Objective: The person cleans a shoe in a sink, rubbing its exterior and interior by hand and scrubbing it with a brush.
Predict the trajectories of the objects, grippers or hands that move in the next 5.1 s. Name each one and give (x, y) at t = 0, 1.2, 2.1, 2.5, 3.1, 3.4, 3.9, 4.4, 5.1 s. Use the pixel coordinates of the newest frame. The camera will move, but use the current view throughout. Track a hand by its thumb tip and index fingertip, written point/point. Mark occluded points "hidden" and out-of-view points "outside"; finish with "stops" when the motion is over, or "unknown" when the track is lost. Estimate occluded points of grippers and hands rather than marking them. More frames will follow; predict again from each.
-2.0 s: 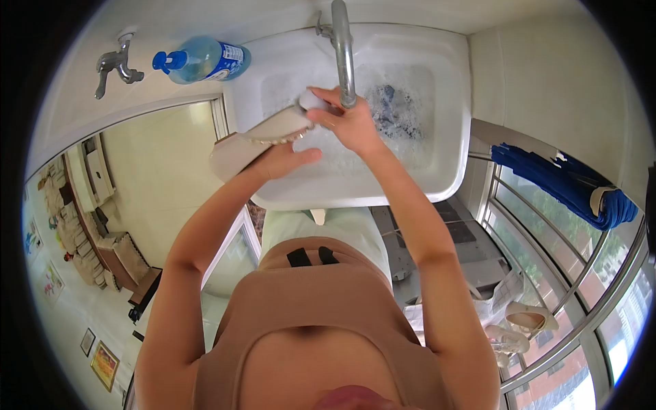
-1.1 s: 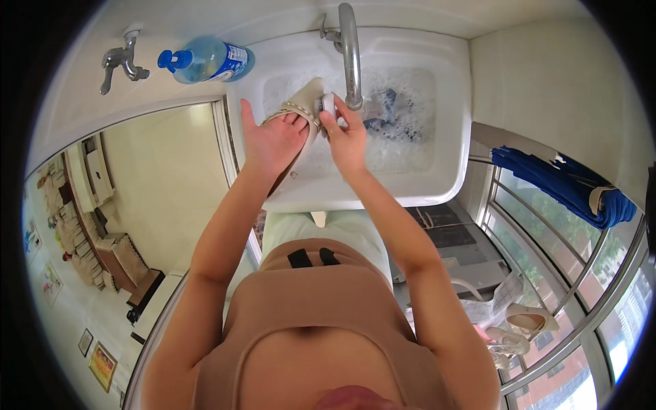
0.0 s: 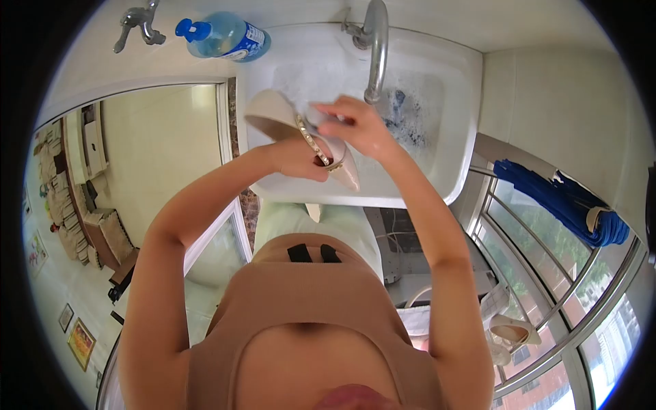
cream pointed shoe with studded strap: (304, 133) (315, 136) (308, 116) (319, 120) (305, 140) (318, 135) (308, 125) (291, 124) (284, 129)
white scrub brush with handle: (326, 118) (356, 123) (350, 150) (342, 109) (363, 131) hidden hidden hidden (360, 125)
left hand: (317, 180)/(320, 172) (311, 118)/(325, 97) (309, 150)/(326, 129) (316, 156)/(327, 142) (286, 184)/(300, 173) (286, 192)/(295, 187) (278, 105)/(318, 109) (251, 95)/(309, 105) (254, 98)/(305, 113)
right hand: (325, 132)/(317, 108) (351, 95)/(363, 80) (327, 109)/(331, 122) (342, 105)/(347, 91) (359, 102)/(360, 106) (335, 71)/(323, 81) (339, 83)/(326, 97) (345, 98)/(347, 97) (363, 98)/(359, 98)

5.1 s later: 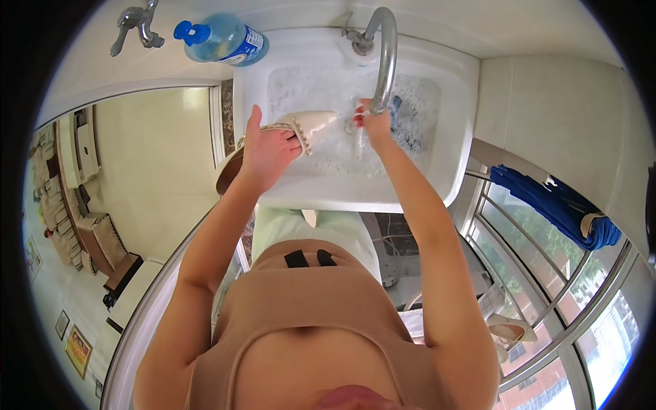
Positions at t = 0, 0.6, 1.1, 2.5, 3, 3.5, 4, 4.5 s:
cream pointed shoe with studded strap: (285, 136) (278, 147) (267, 149) (256, 143) (257, 155) (249, 155) (265, 112) (279, 113)
white scrub brush with handle: (359, 131) (351, 123) (349, 105) (346, 109) (311, 126) (298, 109) (326, 139) (314, 113)
left hand: (255, 104)/(305, 120) (244, 122)/(294, 128) (227, 128)/(283, 128) (255, 133)/(282, 120) (304, 177)/(299, 145) (299, 168)/(294, 140) (226, 108)/(278, 89) (225, 100)/(288, 88)
right hand: (362, 104)/(358, 104) (346, 101)/(352, 95) (353, 79)/(347, 84) (334, 98)/(336, 92) (311, 138)/(323, 127) (296, 126)/(310, 113) (317, 143)/(331, 132) (304, 124)/(319, 115)

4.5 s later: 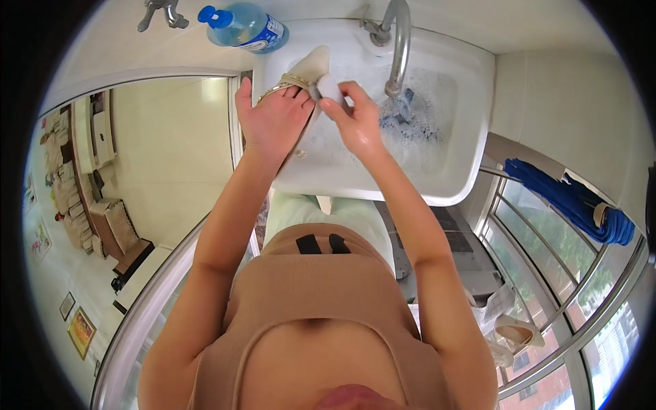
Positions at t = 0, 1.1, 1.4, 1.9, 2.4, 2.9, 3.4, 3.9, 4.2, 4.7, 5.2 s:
cream pointed shoe with studded strap: (297, 92) (297, 94) (276, 109) (274, 110) (293, 94) (301, 103) (300, 110) (314, 121) (317, 107) (316, 115) (316, 113)
white scrub brush with handle: (331, 94) (372, 94) (371, 102) (335, 95) (335, 106) (383, 98) (386, 109) (389, 123) hidden hidden hidden
left hand: (246, 77)/(307, 70) (248, 82)/(301, 75) (301, 122)/(303, 103) (268, 98)/(300, 89) (242, 79)/(309, 75) (248, 93)/(307, 93) (260, 88)/(313, 94) (306, 89)/(343, 109) (281, 73)/(337, 93) (297, 78)/(343, 104) (292, 65)/(345, 95)
right hand: (321, 103)/(336, 97) (372, 67)/(360, 72) (363, 110)/(372, 97) (330, 109)/(338, 83) (333, 119)/(340, 95) (386, 97)/(393, 98) (359, 86)/(358, 79) (359, 81)/(362, 96) (368, 81)/(367, 78) (354, 95)/(361, 103) (346, 96)/(348, 85)

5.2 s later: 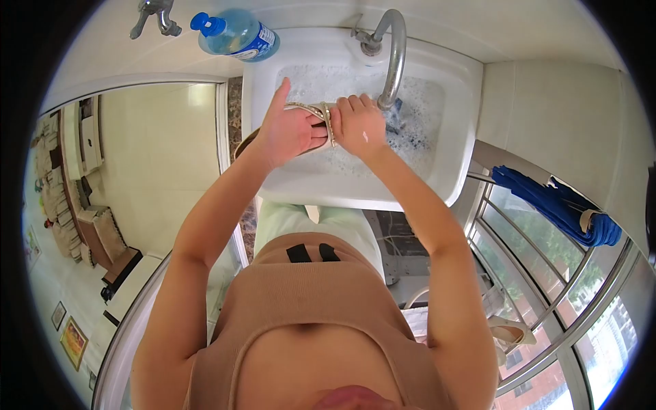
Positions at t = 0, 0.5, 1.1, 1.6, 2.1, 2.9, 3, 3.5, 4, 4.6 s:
cream pointed shoe with studded strap: (308, 125) (303, 115) (338, 139) (332, 133) (318, 140) (326, 117) (329, 116) (327, 119) (318, 123) (321, 115)
left hand: (285, 77)/(336, 107) (317, 127)/(318, 125) (334, 163)/(337, 165) (334, 135)/(343, 111) (315, 150)/(335, 125) (298, 138)/(318, 120) (318, 137)/(329, 122) (338, 120)/(342, 131) (329, 147)/(315, 158) (284, 86)/(328, 90)
right hand: (338, 108)/(340, 97) (349, 110)/(340, 99) (329, 71)/(325, 73) (360, 72)/(350, 75) (342, 81)/(342, 91) (363, 89)/(353, 101) (365, 92)/(353, 102) (343, 89)/(324, 92) (340, 86)/(329, 88) (350, 94)/(321, 90)

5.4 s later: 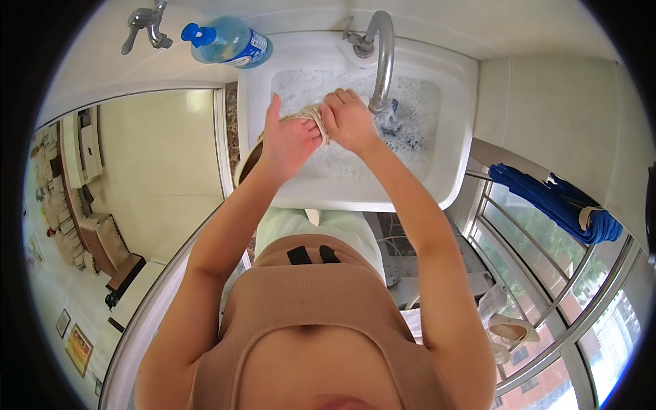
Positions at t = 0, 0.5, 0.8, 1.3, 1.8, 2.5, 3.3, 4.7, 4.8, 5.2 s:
cream pointed shoe with studded strap: (297, 128) (296, 129) (289, 141) (314, 127) (306, 124) (303, 132) (315, 158) (315, 128) (312, 128) (327, 124)
left hand: (278, 94)/(328, 112) (270, 94)/(322, 110) (295, 99)/(339, 122) (264, 87)/(333, 103) (272, 85)/(331, 108) (315, 166)/(328, 164) (311, 199)/(302, 191) (304, 101)/(328, 124) (303, 89)/(329, 112) (328, 109)/(347, 121)
right hand: (323, 108)/(328, 106) (356, 103)/(357, 99) (323, 112)/(328, 124) (334, 108)/(333, 99) (347, 112)/(349, 107) (318, 132)/(303, 107) (330, 98)/(332, 103) (333, 114)/(328, 109) (329, 116)/(323, 110) (354, 82)/(328, 93)

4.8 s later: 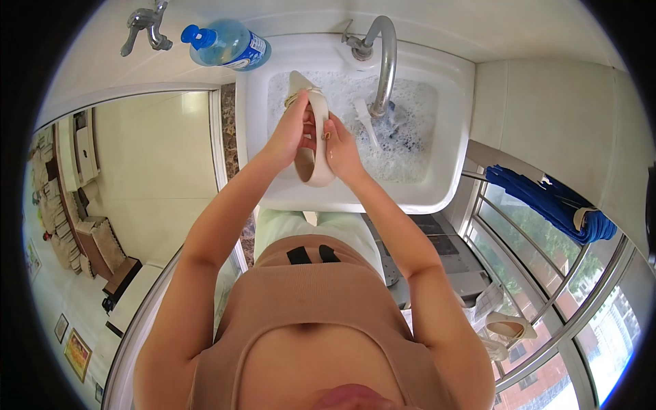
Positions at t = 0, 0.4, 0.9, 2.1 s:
cream pointed shoe with studded strap: (312, 131) (326, 128) (319, 131) hidden
left hand: (304, 93)/(329, 115) (329, 113)/(347, 124) (281, 106)/(323, 105) unknown
right hand: (329, 120)/(323, 113) (353, 86)/(327, 96) (349, 106)/(328, 103) (331, 42)/(347, 31)

